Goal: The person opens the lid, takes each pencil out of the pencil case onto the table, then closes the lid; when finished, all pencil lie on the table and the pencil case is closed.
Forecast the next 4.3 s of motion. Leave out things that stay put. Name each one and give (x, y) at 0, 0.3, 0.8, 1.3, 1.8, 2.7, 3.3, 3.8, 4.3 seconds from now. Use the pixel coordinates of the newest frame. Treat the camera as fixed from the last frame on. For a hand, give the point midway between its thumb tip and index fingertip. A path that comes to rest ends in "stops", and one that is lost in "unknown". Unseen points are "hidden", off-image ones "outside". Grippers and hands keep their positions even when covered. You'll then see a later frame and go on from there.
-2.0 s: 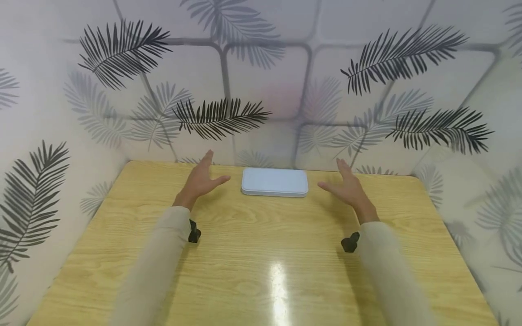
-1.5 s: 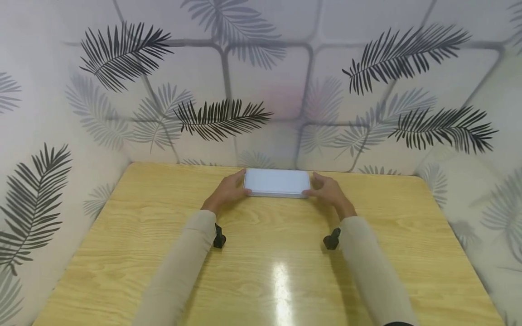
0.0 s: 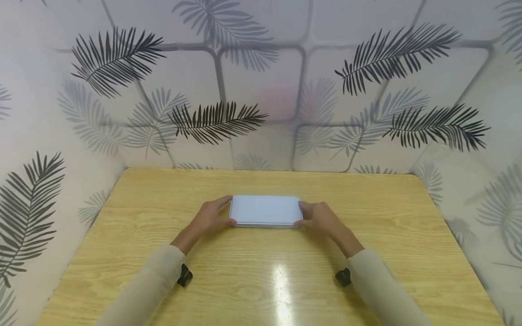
right hand: (295, 215) (297, 219) (286, 210) (267, 217) (266, 217) (274, 185) (269, 188) (282, 191) (281, 207)

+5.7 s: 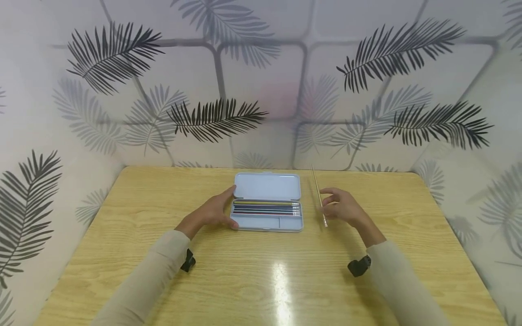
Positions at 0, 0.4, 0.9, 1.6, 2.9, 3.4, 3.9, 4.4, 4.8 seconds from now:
yellow pencil: (319, 197) (326, 204) stops
green pencil: hidden hidden hidden hidden (290, 192) (327, 198) (336, 204) stops
right hand: (316, 197) (325, 205) (326, 208) (288, 205) (294, 196) (323, 196) (332, 206) (332, 204) (300, 196)

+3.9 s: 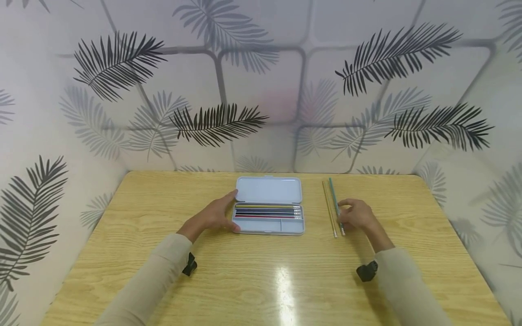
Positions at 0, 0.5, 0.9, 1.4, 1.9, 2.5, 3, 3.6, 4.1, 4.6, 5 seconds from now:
red pencil: (268, 217) (268, 217) (268, 217) (268, 217) (268, 217) (267, 217) (285, 190) (336, 201) (344, 209) stops
right hand: (333, 209) (334, 206) (301, 199) (281, 211) (280, 211) (280, 211) (292, 197) (332, 200) (340, 210) (339, 206) (303, 199)

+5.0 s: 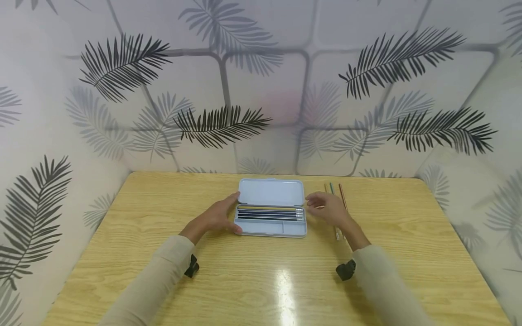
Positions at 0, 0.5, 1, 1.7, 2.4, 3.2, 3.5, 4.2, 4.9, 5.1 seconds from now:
yellow pencil: (270, 208) (270, 208) (271, 210) (282, 198) (338, 199) (354, 211) stops
right hand: (306, 201) (285, 207) (284, 208) (290, 201) (335, 200) (351, 212) (348, 206) (286, 207) (280, 208) (280, 206)

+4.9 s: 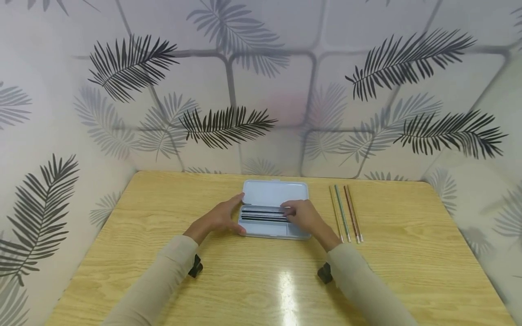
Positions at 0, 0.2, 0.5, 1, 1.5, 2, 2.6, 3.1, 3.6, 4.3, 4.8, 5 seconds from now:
dark striped pencil: (273, 213) (273, 211) (283, 198) (323, 195) (355, 210) (363, 215) stops
dark striped pencil: hidden hidden hidden hidden hidden hidden hidden hidden (274, 217) (273, 210) (302, 189) (318, 188)
right hand: (284, 209) (284, 208) (292, 201) (321, 197) (349, 209) (357, 216) (353, 207) (302, 205) (289, 211) (287, 210) (306, 198) (319, 196)

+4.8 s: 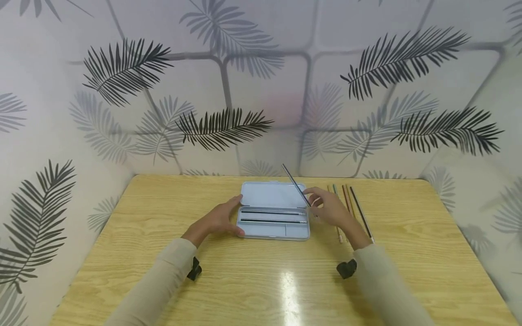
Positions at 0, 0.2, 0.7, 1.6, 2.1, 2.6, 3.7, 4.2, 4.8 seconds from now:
dark striped pencil: (300, 189) (316, 188) (357, 200) (370, 214) stops
dark striped pencil: (272, 221) (272, 221) (272, 221) (272, 221) (272, 221) (272, 221) (272, 221) (276, 204) (322, 195)
right hand: (304, 198) (317, 196) (352, 202) (366, 215) (349, 201) (303, 205) (283, 215) (287, 205) (322, 196)

